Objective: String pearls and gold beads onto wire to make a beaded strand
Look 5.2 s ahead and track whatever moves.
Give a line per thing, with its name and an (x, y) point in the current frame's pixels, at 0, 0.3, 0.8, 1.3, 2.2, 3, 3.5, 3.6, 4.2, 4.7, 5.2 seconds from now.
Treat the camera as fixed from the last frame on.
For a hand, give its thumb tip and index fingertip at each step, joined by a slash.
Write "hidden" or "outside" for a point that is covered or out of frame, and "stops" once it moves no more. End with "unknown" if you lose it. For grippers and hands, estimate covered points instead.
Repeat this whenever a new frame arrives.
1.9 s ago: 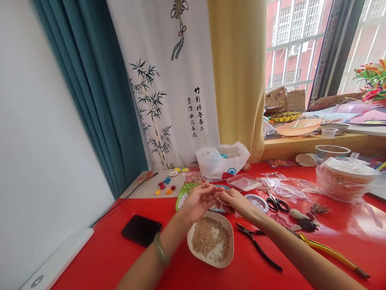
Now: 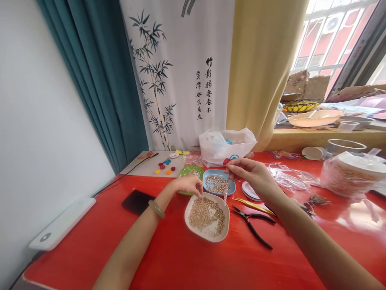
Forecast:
pearl and gold beaded wire strand: (226, 193) (227, 193) (226, 194) (225, 197) (223, 206) (222, 206) (226, 196) (229, 194) (232, 193) (231, 193) (225, 205)
white pearl bead: hidden hidden hidden (207, 173) (215, 170) (216, 174) hidden hidden hidden hidden hidden
left hand: (200, 198)/(201, 196) (192, 190)/(196, 189) (190, 194)/(193, 192) (207, 176)/(207, 174) (215, 171)/(214, 168) (215, 174)/(216, 162) (212, 207)/(216, 205) (212, 209)/(217, 208) (213, 209)/(213, 209) (209, 212)/(210, 213) (216, 175)/(215, 175)
right hand: (229, 166)/(228, 170) (228, 166)/(228, 171) (227, 167)/(226, 172) (224, 171)/(224, 177) (217, 180)/(221, 189) (216, 177)/(220, 185) (226, 168)/(228, 175) (230, 165)/(232, 173) (235, 163)/(236, 171) (232, 165)/(235, 174) (220, 176)/(223, 183)

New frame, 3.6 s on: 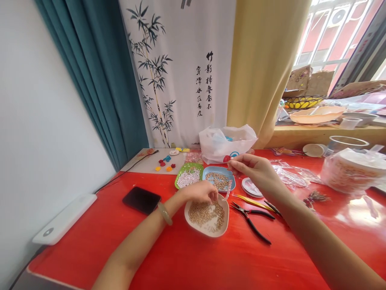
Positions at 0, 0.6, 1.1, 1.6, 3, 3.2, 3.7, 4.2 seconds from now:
pearl and gold beaded wire strand: (229, 190) (231, 189) (231, 189) (224, 201) (223, 204) (223, 203) (215, 199) (217, 196)
left hand: (212, 205)/(216, 204) (212, 205)/(213, 205) (209, 208)/(209, 209) (216, 171)/(215, 172) (215, 167)/(215, 165) (216, 168)/(216, 169) stops
right hand: (230, 161)/(232, 169) (234, 160)/(236, 168) (232, 161)/(235, 170) (220, 172)/(222, 180) (215, 176)/(219, 183) (215, 176)/(218, 184) (217, 177)/(215, 179) (219, 171)/(219, 174)

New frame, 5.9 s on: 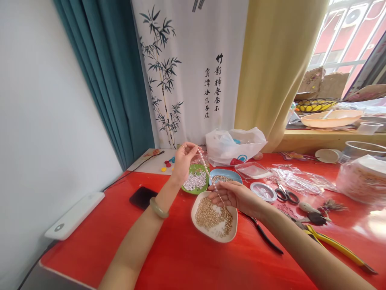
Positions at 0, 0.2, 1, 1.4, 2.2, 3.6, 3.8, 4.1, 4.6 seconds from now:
pearl and gold beaded wire strand: (212, 182) (210, 180) (214, 172) (211, 171) (211, 169) (216, 168) stops
right hand: (219, 182)/(211, 189) (217, 188)/(211, 189) (219, 182)/(217, 189) (221, 181)/(216, 187) (222, 182)/(218, 189) (229, 183)/(231, 192) (230, 184)/(232, 192) (228, 185)/(225, 192) (230, 184)/(232, 196)

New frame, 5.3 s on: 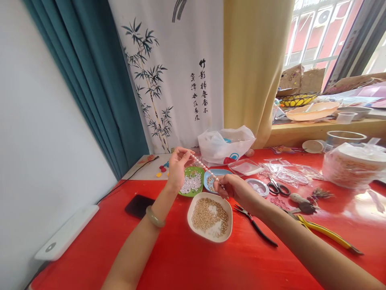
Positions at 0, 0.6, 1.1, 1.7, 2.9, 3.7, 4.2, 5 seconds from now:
pearl and gold beaded wire strand: (209, 171) (209, 170) (210, 170) (211, 170) (213, 172) (217, 174) (219, 179) (221, 181)
left hand: (191, 152)/(189, 154) (192, 153)/(190, 155) (194, 154)/(192, 156) (196, 154)/(194, 156) (199, 155)/(196, 158) (202, 157)/(200, 160) (204, 158)/(201, 161) (207, 159)/(204, 163)

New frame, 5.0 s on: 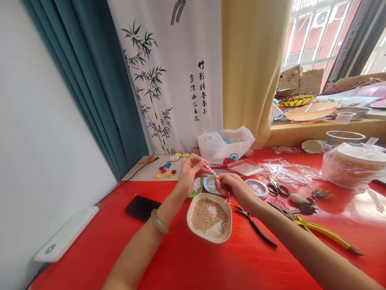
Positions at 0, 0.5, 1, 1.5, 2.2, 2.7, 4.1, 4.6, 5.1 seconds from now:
pearl and gold beaded wire strand: (220, 181) (218, 178) (219, 179) (228, 198) (233, 195) (234, 200) (217, 189) (218, 187) (216, 190)
left hand: (206, 160)/(203, 163) (207, 161)/(203, 165) (209, 163)/(205, 166) (211, 165)/(206, 167) (213, 166)/(209, 169) (214, 168)/(209, 170) (213, 167)/(210, 170) (219, 175)/(217, 176) (222, 179)/(221, 179)
right hand: (221, 181)/(222, 188) (221, 181)/(224, 189) (220, 179)/(220, 188) (220, 181)/(223, 187) (221, 180)/(224, 187) (218, 178)/(217, 187) (214, 176)/(217, 195) (220, 170)/(215, 171) (219, 174)/(219, 176)

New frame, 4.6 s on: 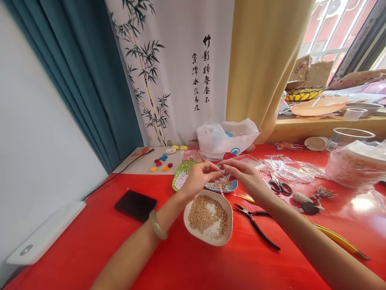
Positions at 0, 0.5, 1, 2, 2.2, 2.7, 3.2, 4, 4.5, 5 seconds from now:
pearl and gold beaded wire strand: (221, 187) (219, 190) (234, 193) (228, 190) (226, 191) (225, 195) (239, 212) (239, 216) stops
white pearl bead: hidden hidden hidden hidden hidden hidden (215, 172) (220, 175) stops
left hand: (223, 173)/(220, 174) (226, 177)/(224, 178) (224, 220)/(227, 216) (190, 178)/(191, 178) (192, 188)/(194, 185) (198, 183)/(198, 182) (214, 172)/(212, 169) (220, 176)/(216, 171) (221, 177)/(216, 172) (222, 180)/(219, 174)
right hand: (224, 167)/(218, 168) (223, 172)/(222, 174) (234, 161)/(234, 165) (232, 161)/(232, 167) (231, 162)/(231, 166) (227, 166)/(227, 170) (224, 181)/(224, 186) (227, 182)/(228, 187) stops

